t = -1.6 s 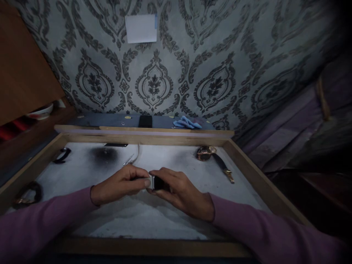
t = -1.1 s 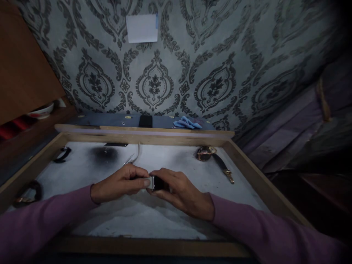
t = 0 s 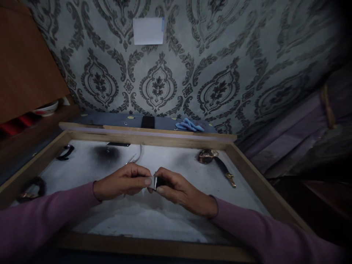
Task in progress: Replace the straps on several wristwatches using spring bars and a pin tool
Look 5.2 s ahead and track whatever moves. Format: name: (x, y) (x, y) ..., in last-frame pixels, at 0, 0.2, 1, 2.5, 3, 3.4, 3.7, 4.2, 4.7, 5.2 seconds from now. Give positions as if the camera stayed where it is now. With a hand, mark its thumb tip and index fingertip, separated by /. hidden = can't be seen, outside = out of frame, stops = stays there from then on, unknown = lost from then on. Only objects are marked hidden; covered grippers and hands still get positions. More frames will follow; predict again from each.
black square smartwatch body: (157, 183) (157, 185) (159, 190) (157, 197) (157, 193) (159, 191) (159, 191) (158, 194) stops
grey strap with holes: (152, 183) (151, 184) (151, 188) (148, 195) (149, 193) (149, 193) (150, 193) (150, 195) stops
left hand: (153, 180)/(148, 193) (153, 181)/(150, 193) (152, 187)/(150, 198) (149, 195)/(146, 204) (148, 196)/(149, 206) (148, 195)/(149, 205) (148, 194)/(150, 206) (150, 197)/(151, 207) stops
right hand: (156, 189)/(153, 188) (157, 186)/(155, 188) (158, 190)/(157, 192) (154, 189)/(153, 199) (153, 183)/(154, 194) (155, 181)/(156, 192) (155, 181)/(156, 191) (155, 184)/(154, 193) (155, 186)/(155, 197) (155, 187)/(154, 198)

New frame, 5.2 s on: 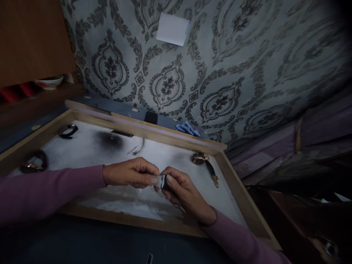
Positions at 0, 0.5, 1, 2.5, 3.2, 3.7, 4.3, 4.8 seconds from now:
black square smartwatch body: (164, 183) (164, 183) (164, 184) (164, 181) (167, 182) (164, 183) (169, 181) (165, 174)
grey strap with holes: (159, 181) (159, 181) (159, 181) (159, 180) (160, 179) (158, 181) (159, 177) (147, 165)
left hand: (161, 181)/(157, 191) (161, 181)/(156, 191) (160, 182)/(155, 192) (163, 181)/(156, 190) (163, 179)/(157, 191) (165, 180)/(155, 192) (164, 177)/(156, 187) (157, 159)/(162, 161)
right hand: (165, 174)/(160, 184) (165, 175)/(161, 186) (164, 175)/(159, 189) (163, 173)/(160, 187) (166, 170)/(163, 185) (162, 172)/(160, 188) (164, 168)/(161, 184) (166, 167)/(158, 165)

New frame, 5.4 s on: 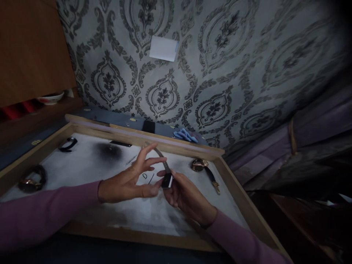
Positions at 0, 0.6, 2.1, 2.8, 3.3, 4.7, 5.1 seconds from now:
black square smartwatch body: (167, 180) (159, 179) (164, 157) (158, 172) (152, 180) (171, 172) (167, 180)
grey strap with holes: (161, 158) (164, 160) (167, 185) (162, 159) hidden hidden hidden
grey strap with buckle: (141, 157) (141, 157) (157, 168) (155, 166) (151, 156) (154, 172) (155, 177)
left hand: (160, 190)/(159, 144) (155, 180)/(157, 182) (153, 174)/(149, 171) (157, 178)/(151, 176) (155, 167)/(152, 161) (158, 171)/(149, 179) (157, 174)/(151, 182)
right hand: (169, 168)/(159, 174) (165, 171)/(158, 185) (166, 158)/(163, 159) (160, 175)/(156, 178) (156, 183)/(151, 187) (173, 167)/(173, 177) (172, 176)/(167, 184)

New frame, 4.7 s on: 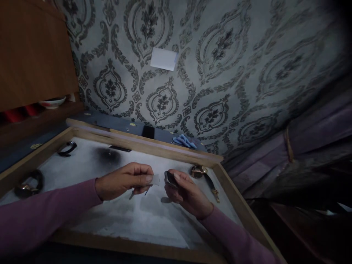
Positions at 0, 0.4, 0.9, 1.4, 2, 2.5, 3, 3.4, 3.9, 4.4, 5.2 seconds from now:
black square smartwatch body: (170, 179) (166, 187) (165, 189) (165, 190) (164, 190) (164, 191) (163, 194) (163, 193) (164, 192) (164, 191) (164, 195)
grey strap with buckle: (154, 180) (155, 185) (156, 187) (156, 189) (156, 189) (155, 187) (154, 187) (154, 188) (155, 189) (155, 190) (156, 194)
left hand: (157, 178)/(148, 186) (156, 181)/(150, 189) (158, 186)/(153, 192) (160, 187)/(151, 193) (159, 187)/(151, 193) (156, 185)/(153, 192) (157, 183)/(151, 190) (156, 185)/(152, 191) (156, 186)/(151, 191) (158, 186)/(151, 194) (159, 193)/(150, 200)
right hand: (172, 173)/(172, 184) (171, 184)/(166, 192) (168, 184)/(166, 193) (167, 185)/(165, 194) (167, 185)/(162, 193) (167, 186)/(162, 193) (166, 189)/(161, 197) (166, 188)/(161, 195) (167, 186)/(162, 194) (167, 187)/(162, 194) (166, 190)/(164, 203)

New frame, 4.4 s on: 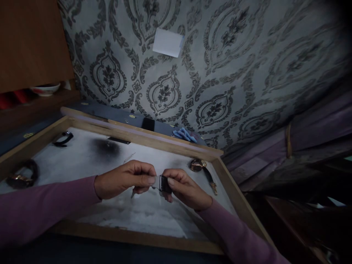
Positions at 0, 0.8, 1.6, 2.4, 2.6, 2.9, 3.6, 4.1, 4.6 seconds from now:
black square smartwatch body: (164, 184) (165, 188) (165, 183) (169, 163) (164, 166) (159, 185) (161, 179) stops
grey strap with holes: hidden hidden hidden (163, 196) (155, 197) (152, 187) (147, 170) (147, 164) (156, 163)
grey strap with buckle: (156, 183) (157, 187) (157, 180) (155, 161) (152, 162) (155, 166) (167, 159) (164, 158) (164, 161)
left hand: (159, 179)/(151, 186) (160, 186)/(150, 193) (157, 177)/(150, 186) (157, 171)/(154, 159) (155, 168)/(156, 160) (153, 172)/(159, 161) (145, 157)/(143, 152) (140, 165)/(140, 160) (153, 165)/(153, 166)
right hand: (169, 180)/(162, 186) (167, 183)/(165, 196) (168, 177)/(167, 193) (167, 164)/(161, 163) (162, 169)/(158, 165) (156, 176)/(154, 168) (165, 166)/(161, 164) (169, 162)/(165, 166) (166, 164)/(162, 167)

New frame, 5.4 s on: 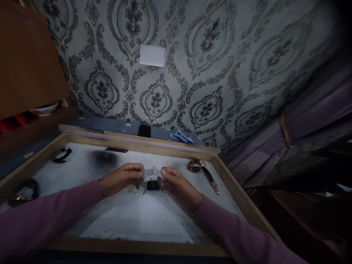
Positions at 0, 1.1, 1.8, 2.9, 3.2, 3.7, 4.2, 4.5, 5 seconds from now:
black square smartwatch body: (153, 186) (151, 186) (151, 187) (148, 196) (149, 198) (150, 200) (150, 200) (151, 198) (151, 196)
grey strap with holes: (149, 172) (150, 179) (152, 180) (151, 180) (151, 181) (153, 184) (156, 186) stops
grey strap with buckle: (159, 173) hidden hidden (154, 185) (154, 186) (155, 178) hidden hidden hidden
left hand: (146, 174)/(142, 178) (148, 187)/(150, 183) (149, 187)/(150, 180) (149, 183)/(146, 185) (150, 184)/(147, 186) (152, 186)/(148, 188) (151, 191)/(148, 189) (148, 195)/(149, 187) (150, 192)/(147, 188)
right hand: (160, 170)/(163, 182) (154, 178)/(153, 186) (158, 179)/(159, 186) (149, 189)/(149, 187) (149, 189)/(148, 191) (146, 192)/(146, 195) (150, 190)/(152, 196) (150, 188)/(153, 192) (149, 190)/(150, 189)

